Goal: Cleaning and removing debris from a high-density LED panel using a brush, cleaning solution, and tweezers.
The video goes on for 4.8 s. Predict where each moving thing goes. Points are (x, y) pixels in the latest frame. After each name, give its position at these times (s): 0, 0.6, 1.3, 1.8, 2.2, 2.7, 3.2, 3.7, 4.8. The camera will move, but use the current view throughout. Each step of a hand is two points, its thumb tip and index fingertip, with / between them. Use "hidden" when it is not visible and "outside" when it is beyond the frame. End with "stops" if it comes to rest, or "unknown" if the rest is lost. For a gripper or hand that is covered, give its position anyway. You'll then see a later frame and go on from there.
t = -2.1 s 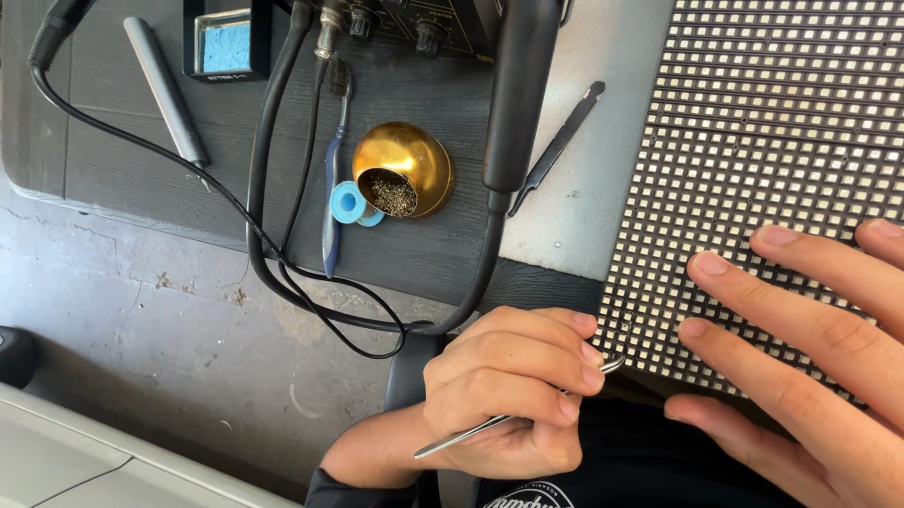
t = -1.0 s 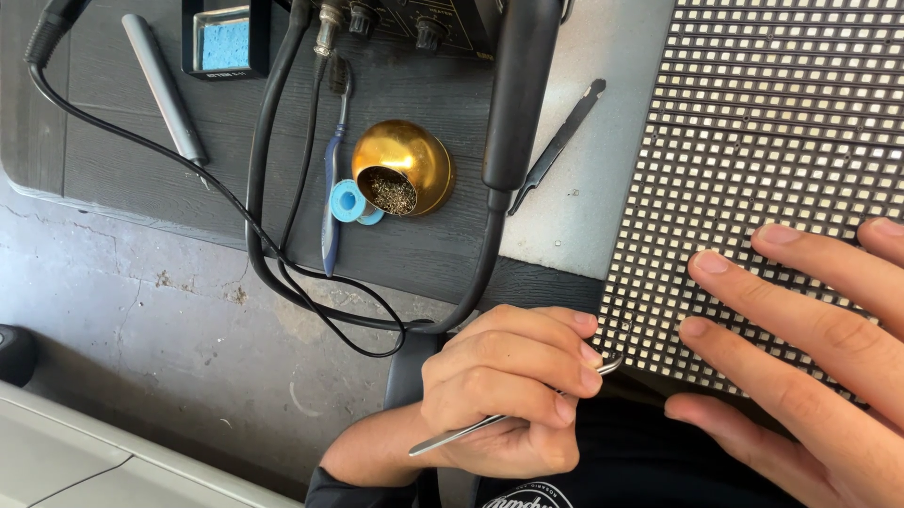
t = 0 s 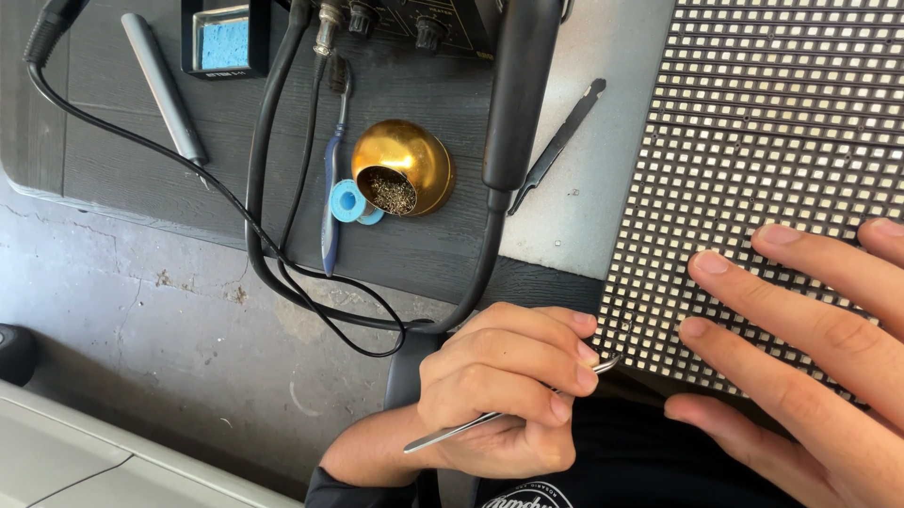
silver curved tweezers: (510, 409) (520, 419) (522, 422) (518, 422) (515, 419) (521, 422) (517, 423) (513, 424) outside
left hand: (575, 388)/(564, 410) (586, 395)/(571, 412) (588, 414)/(574, 418) (585, 409)/(569, 420) (582, 406)/(566, 417) (589, 410)/(573, 419) unknown

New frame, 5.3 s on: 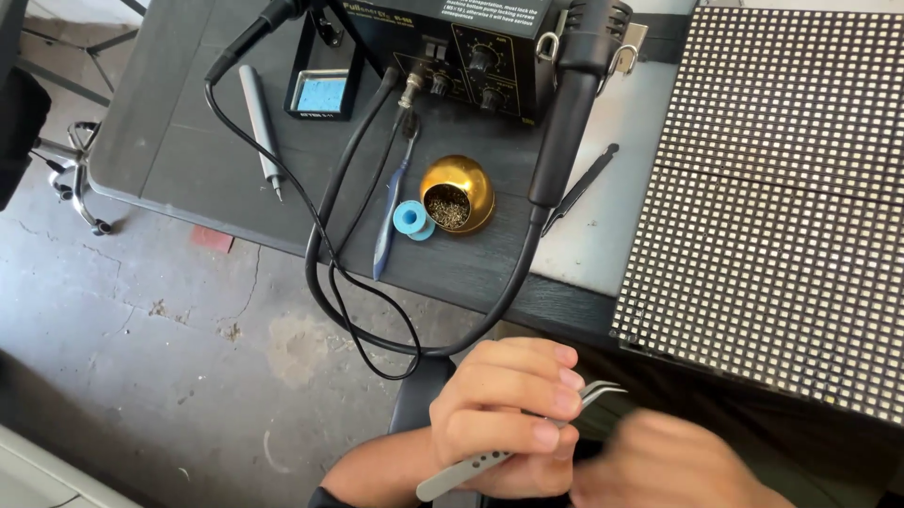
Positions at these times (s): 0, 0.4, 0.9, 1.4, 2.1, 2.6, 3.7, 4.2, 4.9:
silver curved tweezers: (520, 444) (530, 432) (527, 395) (532, 365) (540, 325) (528, 324) (523, 320) (533, 331) (541, 341)
left hand: (573, 435)/(555, 432) (581, 425)/(569, 418) (579, 392)/(563, 381) (569, 385)/(561, 353) (583, 315)/(562, 318) (577, 312)/(553, 322) (567, 311)/(552, 324) (580, 322)/(566, 326) (590, 332)/(580, 338)
right hand: (589, 492)/(570, 475) (540, 452)/(524, 433) (647, 480)/(618, 456) unknown

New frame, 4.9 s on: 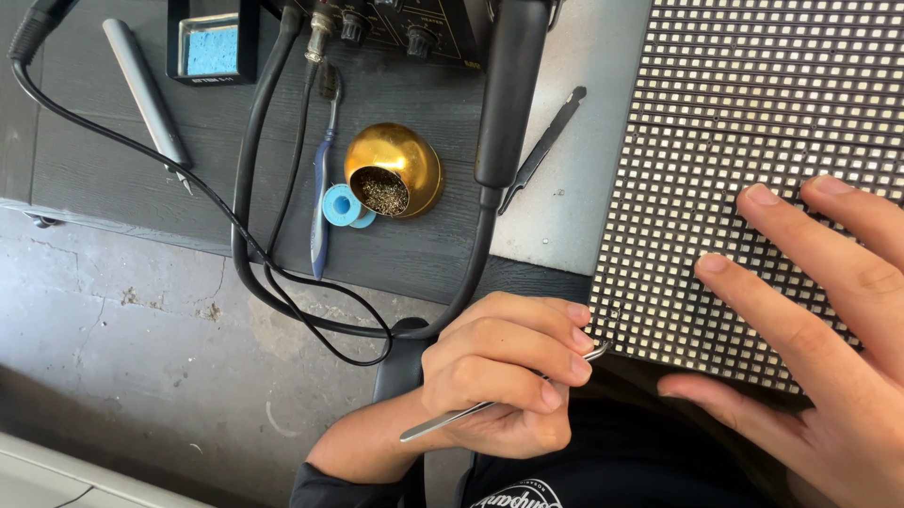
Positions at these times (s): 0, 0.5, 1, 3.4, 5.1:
silver curved tweezers: (506, 398) (508, 400) (503, 400) (569, 451) outside
left hand: (569, 378)/(556, 393) (570, 378)/(557, 395) (569, 374)/(550, 397) (588, 442)/(577, 444) unknown

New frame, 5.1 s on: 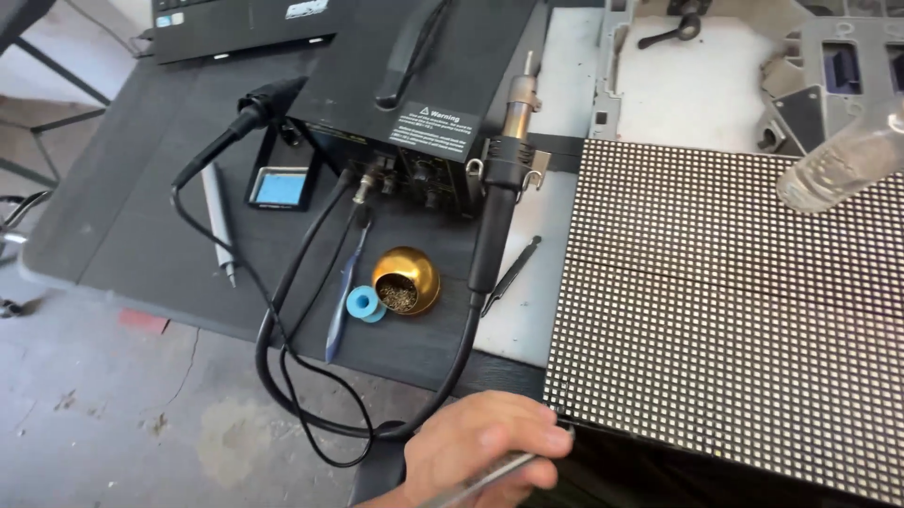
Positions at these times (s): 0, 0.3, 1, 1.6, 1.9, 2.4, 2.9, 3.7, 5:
silver curved tweezers: (492, 477) outside (555, 430) (575, 394) (601, 385) (601, 384) (593, 384) (590, 383) (461, 434)
round tub of yellow flux paste: hidden (737, 407) (643, 361) (633, 367) (631, 373) (629, 374) (628, 373) (627, 375) (658, 326)
left hand: (539, 466)/(496, 423) outside/(576, 467) (602, 429)/(601, 386) (619, 390)/(613, 367) (628, 376)/(630, 357) (618, 384)/(628, 359) (612, 373)/(621, 360) (611, 361)/(623, 354) (485, 446)/(460, 422)
right hand: (817, 287)/(861, 228) (672, 420)/(778, 309) (599, 414)/(673, 315) (594, 407)/(661, 315) (595, 417)/(658, 317) (593, 416)/(656, 314) (593, 414)/(653, 313) (595, 410)/(655, 314) (641, 459)/(658, 404)

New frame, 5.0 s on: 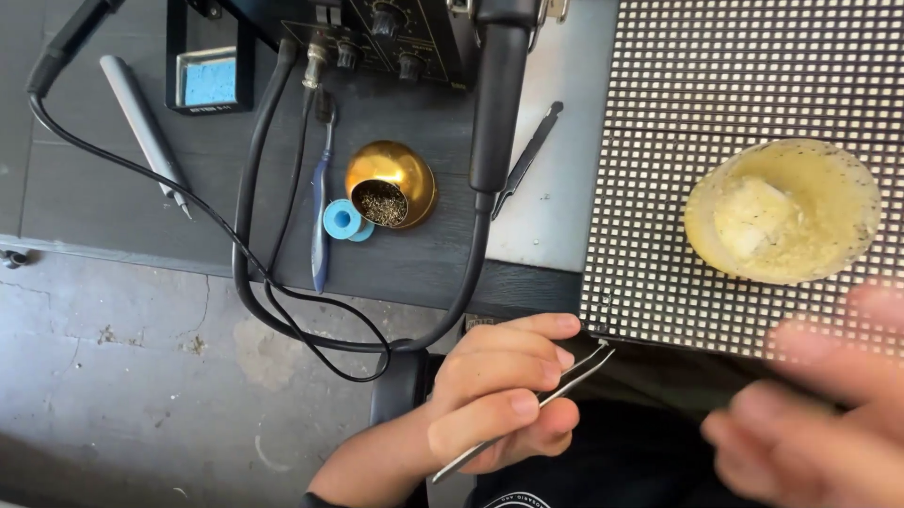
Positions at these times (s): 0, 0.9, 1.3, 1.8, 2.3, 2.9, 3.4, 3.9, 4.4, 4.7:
silver curved tweezers: (525, 412) (506, 395) (478, 412) (462, 411) (536, 414) (801, 409) (804, 393) (731, 452) (783, 387) (794, 384)
round tub of yellow flux paste: (783, 212) (783, 212) (783, 212) (783, 212) (783, 212) (752, 276) stops
left hand: (559, 419)/(524, 402) (564, 409)/(507, 373) (510, 443)/(480, 401) (489, 442)/(459, 397) (542, 424)/(547, 414) (846, 464)/(847, 372) (844, 434)/(846, 356) (791, 480)/(768, 441) (819, 394)/(834, 351) (836, 412)/(840, 352)
right hand: (746, 387)/(778, 321) (602, 339)/(582, 329) (603, 336)/(580, 326) (601, 400)/(600, 358) (740, 319)/outside (775, 354)/outside (787, 344)/outside (741, 332)/outside (782, 340)/outside (786, 344)/outside

